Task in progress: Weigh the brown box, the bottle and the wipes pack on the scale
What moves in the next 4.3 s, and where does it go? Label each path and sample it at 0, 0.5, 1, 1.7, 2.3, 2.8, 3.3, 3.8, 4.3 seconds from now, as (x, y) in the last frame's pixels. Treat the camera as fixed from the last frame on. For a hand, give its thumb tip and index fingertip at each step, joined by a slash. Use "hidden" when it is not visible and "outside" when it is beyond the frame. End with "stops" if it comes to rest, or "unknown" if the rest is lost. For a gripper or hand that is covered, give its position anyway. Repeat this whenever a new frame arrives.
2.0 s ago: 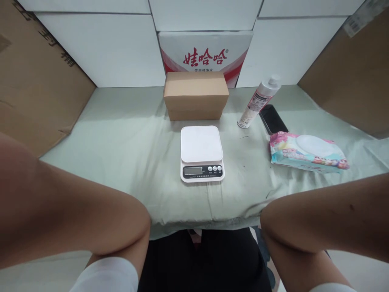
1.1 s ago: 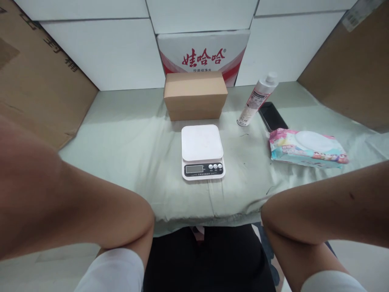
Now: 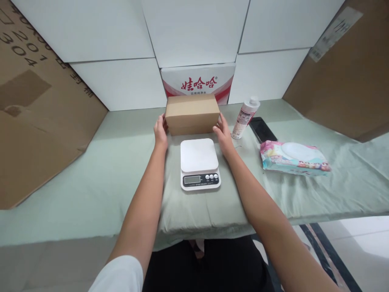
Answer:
small brown cardboard box: (192, 114) (197, 118) (200, 137) (201, 138) (200, 140) (199, 136) (191, 115) stops
white bottle with red label: (245, 118) (245, 118) (245, 118) (245, 118) (245, 118) (245, 118) (245, 118) (246, 116) (234, 111)
left hand: (159, 113)/(166, 114) (154, 135)/(163, 125) (161, 159)/(167, 141) (154, 158)/(158, 138) (159, 161)/(165, 143) (157, 156)/(165, 138) (159, 119)/(167, 111) (151, 122)/(156, 117) (150, 123)/(156, 117)
right hand: (213, 126)/(217, 112) (222, 141)/(239, 113) (225, 159)/(241, 135) (233, 156)/(245, 134) (229, 158)/(239, 135) (230, 153)/(241, 127) (213, 120)/(219, 104) (232, 119)/(249, 108) (218, 125)/(224, 119)

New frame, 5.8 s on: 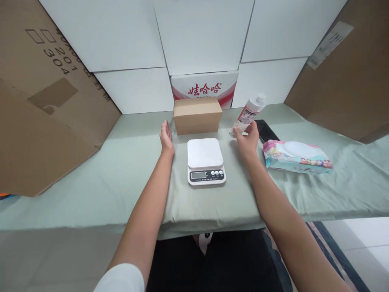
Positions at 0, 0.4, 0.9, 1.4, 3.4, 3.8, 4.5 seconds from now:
pink and blue wet wipes pack: (297, 157) (297, 157) (297, 157) (293, 158) (306, 165) (308, 161) (303, 159)
left hand: (160, 123)/(166, 119) (160, 124)/(166, 120) (242, 142)/(235, 121) (284, 172)/(267, 137) (298, 180)/(278, 140) (299, 172)/(277, 135) (158, 136)/(150, 130)
right hand: (232, 127)/(240, 122) (236, 128)/(248, 120) (337, 161)/(338, 154) (323, 149)/(314, 145) (343, 157)/(325, 151) unknown

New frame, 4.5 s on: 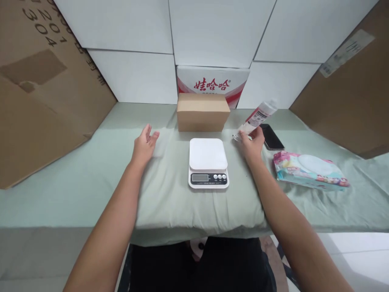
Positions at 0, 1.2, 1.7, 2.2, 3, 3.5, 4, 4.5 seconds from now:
small brown cardboard box: (203, 112) (203, 112) (203, 112) (206, 111) (218, 136) (205, 110) stops
white bottle with red label: (255, 120) (256, 114) (269, 121) (269, 122) (269, 122) (269, 122) (241, 127) (214, 132)
left hand: (158, 130)/(150, 122) (162, 138)/(155, 128) (164, 133)/(158, 125) unknown
right hand: (240, 130)/(247, 126) (236, 130)/(244, 124) (249, 127)/(274, 116) (229, 119)/(236, 105) (250, 160)/(261, 132) (221, 117)/(229, 106) unknown

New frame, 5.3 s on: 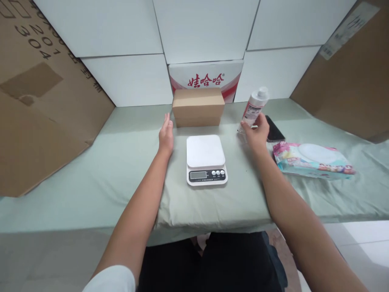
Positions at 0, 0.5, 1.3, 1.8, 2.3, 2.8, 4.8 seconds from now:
small brown cardboard box: (198, 107) (198, 107) (198, 107) (198, 107) (198, 107) (198, 107) (209, 133)
pink and blue wet wipes pack: (312, 161) (312, 161) (268, 145) (205, 142) (206, 143) (237, 148) (301, 158)
left hand: (170, 119)/(169, 113) (186, 126)/(189, 111) (255, 165)/(254, 123) (201, 158)/(193, 127) (196, 163)/(185, 124) (234, 171)/(219, 124) (169, 160)/(169, 152)
right hand: (240, 122)/(247, 115) (281, 124)/(302, 106) (300, 139)/(288, 125) (222, 135)/(223, 122) (220, 144)/(224, 125) (265, 143)/(254, 127) (235, 150)/(249, 126)

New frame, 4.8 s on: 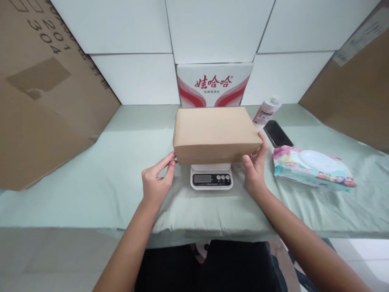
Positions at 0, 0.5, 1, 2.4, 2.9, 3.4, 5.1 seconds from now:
small brown cardboard box: (216, 136) (217, 116) (205, 105) stops
white bottle with red label: (266, 114) (266, 114) (266, 114) (211, 129) (262, 115) stops
left hand: (173, 162)/(174, 153) (174, 143)/(175, 129) (179, 113)/(180, 111) (171, 114)/(171, 110) (173, 113)/(174, 110) (178, 112)/(179, 109) (178, 114)/(180, 107)
right hand: (243, 156)/(259, 130) (254, 136)/(262, 111) (236, 110)/(242, 99) (206, 145)/(211, 137) (248, 125)/(260, 121) unknown

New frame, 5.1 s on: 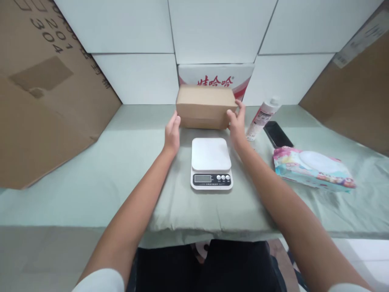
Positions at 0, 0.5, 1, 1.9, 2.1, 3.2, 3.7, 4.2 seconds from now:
pink and blue wet wipes pack: (314, 169) (314, 169) (318, 170) (213, 147) (213, 147) (236, 152) (338, 173) (326, 171)
left hand: (180, 114)/(181, 107) (172, 111)/(178, 107) (303, 184)/(292, 143) (208, 166)/(194, 130) (198, 168)/(188, 128) (233, 177)/(216, 131) (339, 178)/(311, 146) (180, 132)/(173, 114)

